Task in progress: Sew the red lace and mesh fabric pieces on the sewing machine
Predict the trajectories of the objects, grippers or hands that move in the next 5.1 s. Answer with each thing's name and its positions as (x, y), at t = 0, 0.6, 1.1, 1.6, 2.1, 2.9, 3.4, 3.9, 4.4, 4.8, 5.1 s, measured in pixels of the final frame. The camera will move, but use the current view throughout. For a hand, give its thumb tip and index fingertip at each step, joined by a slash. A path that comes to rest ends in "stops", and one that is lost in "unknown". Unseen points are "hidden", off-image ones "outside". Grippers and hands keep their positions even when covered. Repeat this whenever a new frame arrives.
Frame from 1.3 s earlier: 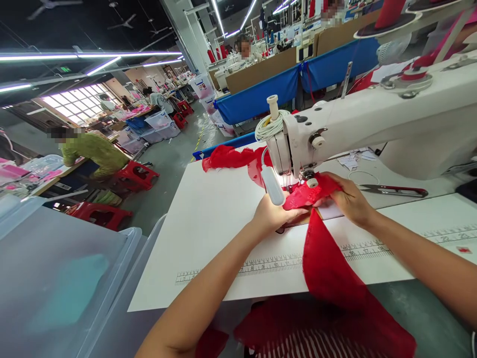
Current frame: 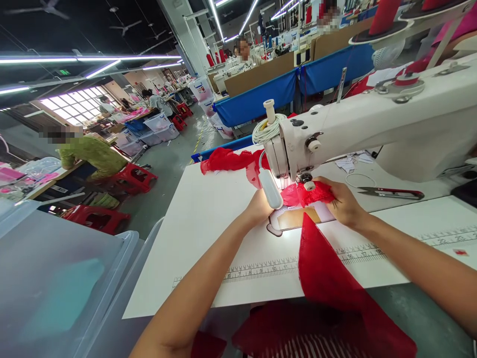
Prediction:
red lace and mesh piece: (306, 194) (308, 194) (308, 216) (306, 223) (307, 222) (307, 222) (306, 221) (304, 220) stops
left hand: (283, 202)/(276, 206) (275, 203)/(272, 208) (287, 212)/(290, 221) (285, 220)/(292, 213) (301, 238)/(291, 220) (304, 240)/(293, 214) (297, 228)/(290, 215) (305, 232)/(289, 214) (310, 238)/(291, 210) stops
right hand: (310, 193)/(308, 193) (316, 187)/(315, 194) (314, 208)/(302, 213) (314, 209)/(301, 216) (308, 212)/(297, 212) (308, 212)/(308, 217) (308, 213)/(302, 215) unknown

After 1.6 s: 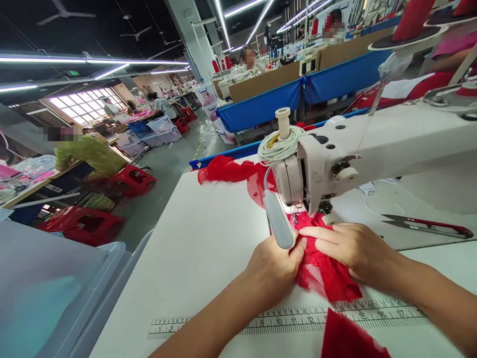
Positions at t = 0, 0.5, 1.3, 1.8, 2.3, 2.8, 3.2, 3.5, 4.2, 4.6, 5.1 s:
red lace and mesh piece: (322, 261) (323, 259) (323, 259) (321, 257) (319, 256) (319, 254) (318, 254) (316, 250) (314, 248) (315, 248) (310, 228)
left hand: (295, 254)/(303, 244) (317, 285)/(301, 253) (326, 297)/(304, 244) (315, 276)/(301, 245) (323, 277)/(299, 244) (330, 286)/(302, 239) (328, 287)/(303, 238) (326, 282)/(302, 235) (293, 254)/(298, 269) (283, 251)/(291, 262) (304, 249)/(290, 246)
right hand: (332, 243)/(314, 249) (324, 246)/(309, 242) stops

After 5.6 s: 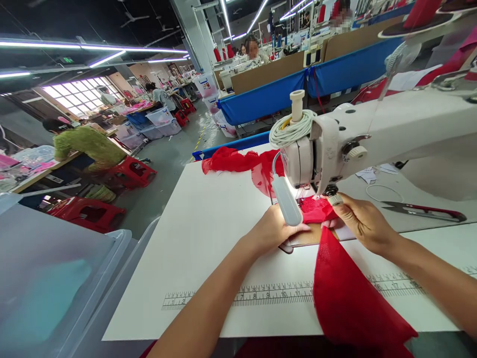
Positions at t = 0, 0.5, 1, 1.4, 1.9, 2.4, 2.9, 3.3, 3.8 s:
red lace and mesh piece: (313, 210) (313, 211) (315, 227) (315, 229) (313, 228) stops
left hand: (307, 224)/(289, 225) (305, 221)/(295, 233) (294, 229)/(303, 234) (332, 262)/(305, 238) (329, 271)/(307, 231) (333, 274)/(310, 229) (325, 262)/(307, 223) (333, 268)/(304, 223) (335, 273)/(305, 224)
right hand: (333, 207)/(333, 216) (336, 209)/(341, 224) (338, 230)/(319, 233) (328, 231)/(315, 232) (330, 226)/(322, 231) (332, 225)/(323, 230) (336, 229)/(317, 224) (331, 226)/(314, 218) (331, 225)/(322, 224)

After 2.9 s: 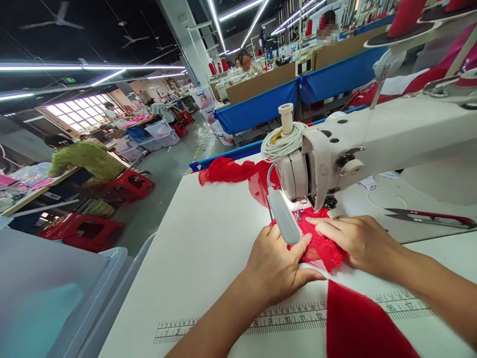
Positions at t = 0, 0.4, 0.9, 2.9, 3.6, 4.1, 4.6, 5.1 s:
red lace and mesh piece: (315, 240) (315, 239) (314, 237) (306, 217) (305, 218) (308, 217) (311, 226) (311, 229)
left hand: (331, 282)/(308, 236) (340, 291)/(305, 235) (342, 295)/(307, 237) unknown
right hand: (340, 241)/(319, 236) (335, 237)/(316, 229) (334, 237)/(325, 236) (317, 231)/(308, 231) (325, 234)/(316, 232) (319, 231)/(310, 232) (335, 234)/(323, 237) (336, 231)/(330, 242)

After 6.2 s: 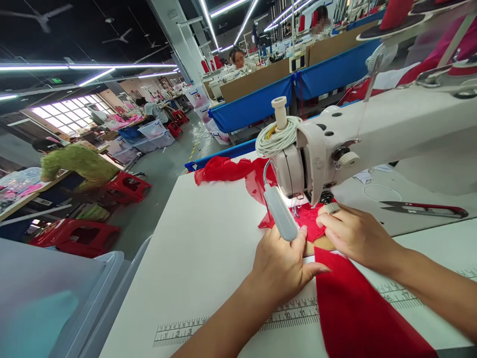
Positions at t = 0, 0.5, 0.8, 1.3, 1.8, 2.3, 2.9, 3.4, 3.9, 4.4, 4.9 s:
red lace and mesh piece: (306, 221) (304, 218) (304, 218) (301, 214) (297, 210) (293, 210) (270, 208) (267, 209) stops
plain red fabric panel: (358, 310) (358, 310) (358, 310) (358, 310) (358, 310) (350, 295) (336, 296) stops
left hand: (335, 273)/(304, 229) (340, 284)/(307, 230) (343, 286)/(306, 229) (333, 271)/(302, 224) (278, 225)/(284, 238) (337, 270)/(308, 229) (286, 241)/(299, 236) (292, 241)/(304, 240) (290, 241)/(303, 241) (291, 240)/(302, 236) (291, 239)/(303, 231)
right hand: (334, 222)/(329, 235) (332, 221)/(321, 228) (332, 221)/(320, 228) (327, 218)/(315, 221) (326, 226)/(307, 229) (326, 227)/(310, 230) (326, 227)/(313, 232) (324, 227)/(311, 232) (323, 224)/(316, 234) (323, 223)/(325, 239) (328, 222)/(326, 237)

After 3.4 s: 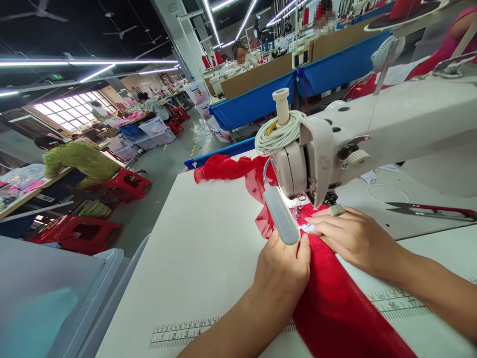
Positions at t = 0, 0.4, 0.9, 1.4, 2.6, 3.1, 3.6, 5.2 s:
red lace and mesh piece: (267, 209) (266, 209) (266, 208) (266, 207) (258, 180) (261, 194) stops
plain red fabric panel: (337, 302) (337, 302) (338, 303) (335, 303) (317, 274) (317, 274) (317, 274) (369, 309)
left hand: (292, 243)/(305, 242) (290, 243)/(304, 243) (292, 242)/(303, 238) (292, 241)/(304, 233) (271, 208)/(279, 192) (236, 175)/(227, 169) (241, 209)/(244, 201) (354, 316)/(357, 299)
right hand: (327, 229)/(313, 233) (325, 226)/(318, 236) (325, 225)/(327, 241) (330, 224)/(328, 240) (336, 213)/(327, 225) (315, 218)/(303, 213) (330, 212)/(321, 212) unknown

